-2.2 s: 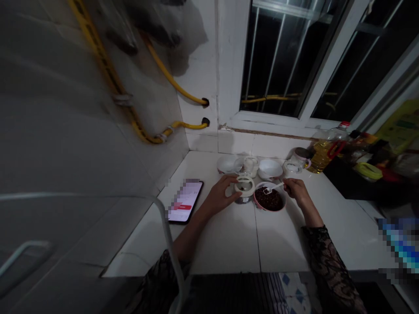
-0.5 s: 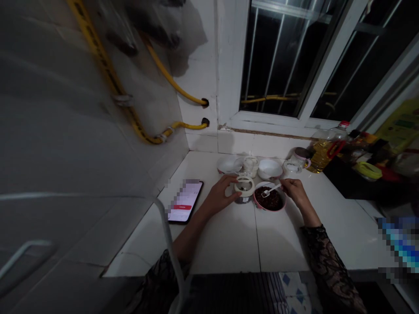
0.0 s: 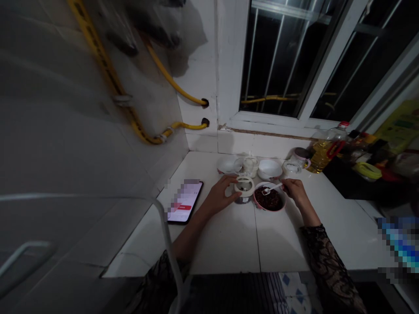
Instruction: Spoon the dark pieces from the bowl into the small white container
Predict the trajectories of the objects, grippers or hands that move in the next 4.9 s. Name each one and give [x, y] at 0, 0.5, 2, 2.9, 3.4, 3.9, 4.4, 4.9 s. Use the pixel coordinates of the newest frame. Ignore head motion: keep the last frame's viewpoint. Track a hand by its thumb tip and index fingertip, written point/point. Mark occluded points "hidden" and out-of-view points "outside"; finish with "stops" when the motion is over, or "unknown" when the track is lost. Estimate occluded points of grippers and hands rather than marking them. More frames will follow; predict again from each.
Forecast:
small white plastic spoon: [272, 188] [273, 182] [270, 188] [263, 178] [274, 181] [269, 191] [273, 188] [271, 181]
right hand: [278, 178]/[284, 189] [280, 174]/[283, 185] [276, 177]/[281, 188] [274, 171]/[272, 184] [284, 173]/[287, 186] [273, 183]/[277, 194] [280, 179]/[286, 190] [280, 174]/[282, 185]

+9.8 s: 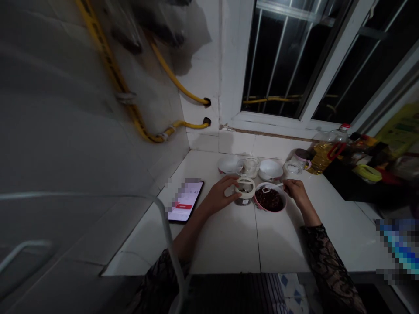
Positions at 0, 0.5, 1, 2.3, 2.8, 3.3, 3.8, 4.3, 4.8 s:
small white plastic spoon: [273, 187] [252, 187] [267, 189] [272, 187] [270, 180] [270, 182] [269, 190] stops
right hand: [280, 178]/[285, 189] [261, 183]/[264, 193] [272, 182]/[274, 192] [279, 180]/[283, 190] [281, 173]/[282, 185] [281, 176]/[283, 189] [274, 182]/[278, 193] [278, 182]/[282, 192] [278, 182]/[283, 192]

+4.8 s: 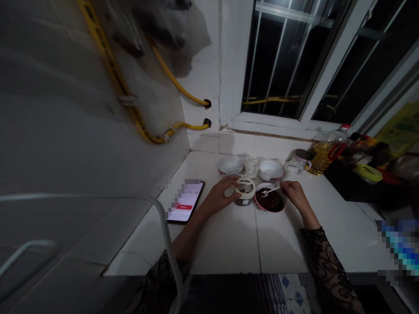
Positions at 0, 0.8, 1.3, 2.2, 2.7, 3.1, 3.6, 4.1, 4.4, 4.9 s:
small white plastic spoon: [271, 190] [258, 184] [269, 194] [272, 191] [262, 182] [271, 184] [267, 191] [267, 192] [268, 191] [270, 189]
right hand: [278, 182]/[283, 192] [268, 181]/[271, 193] [274, 186]/[280, 196] [279, 183]/[284, 193] [274, 176]/[275, 189] [282, 177]/[285, 190] [272, 183]/[277, 195] [272, 182]/[277, 194] [273, 182]/[278, 194] [277, 180]/[282, 192]

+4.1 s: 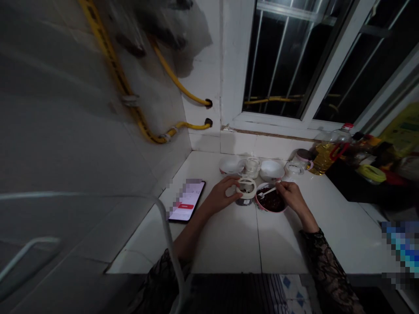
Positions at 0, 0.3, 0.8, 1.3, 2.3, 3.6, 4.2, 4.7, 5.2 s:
small white plastic spoon: [268, 192] [269, 191] [272, 189] [269, 184] [268, 192] [273, 187] [266, 182] [269, 193] [271, 193]

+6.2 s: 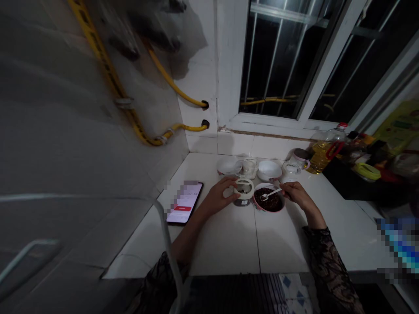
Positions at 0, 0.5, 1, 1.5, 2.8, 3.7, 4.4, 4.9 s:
small white plastic spoon: [271, 194] [271, 188] [256, 185] [283, 192] [260, 183] [270, 193] [271, 191] [257, 184]
right hand: [277, 185]/[283, 194] [278, 180]/[283, 190] [267, 182]/[270, 193] [288, 183]/[299, 192] [270, 177]/[275, 191] [273, 186]/[281, 196] [278, 182]/[285, 193] [268, 181]/[269, 193]

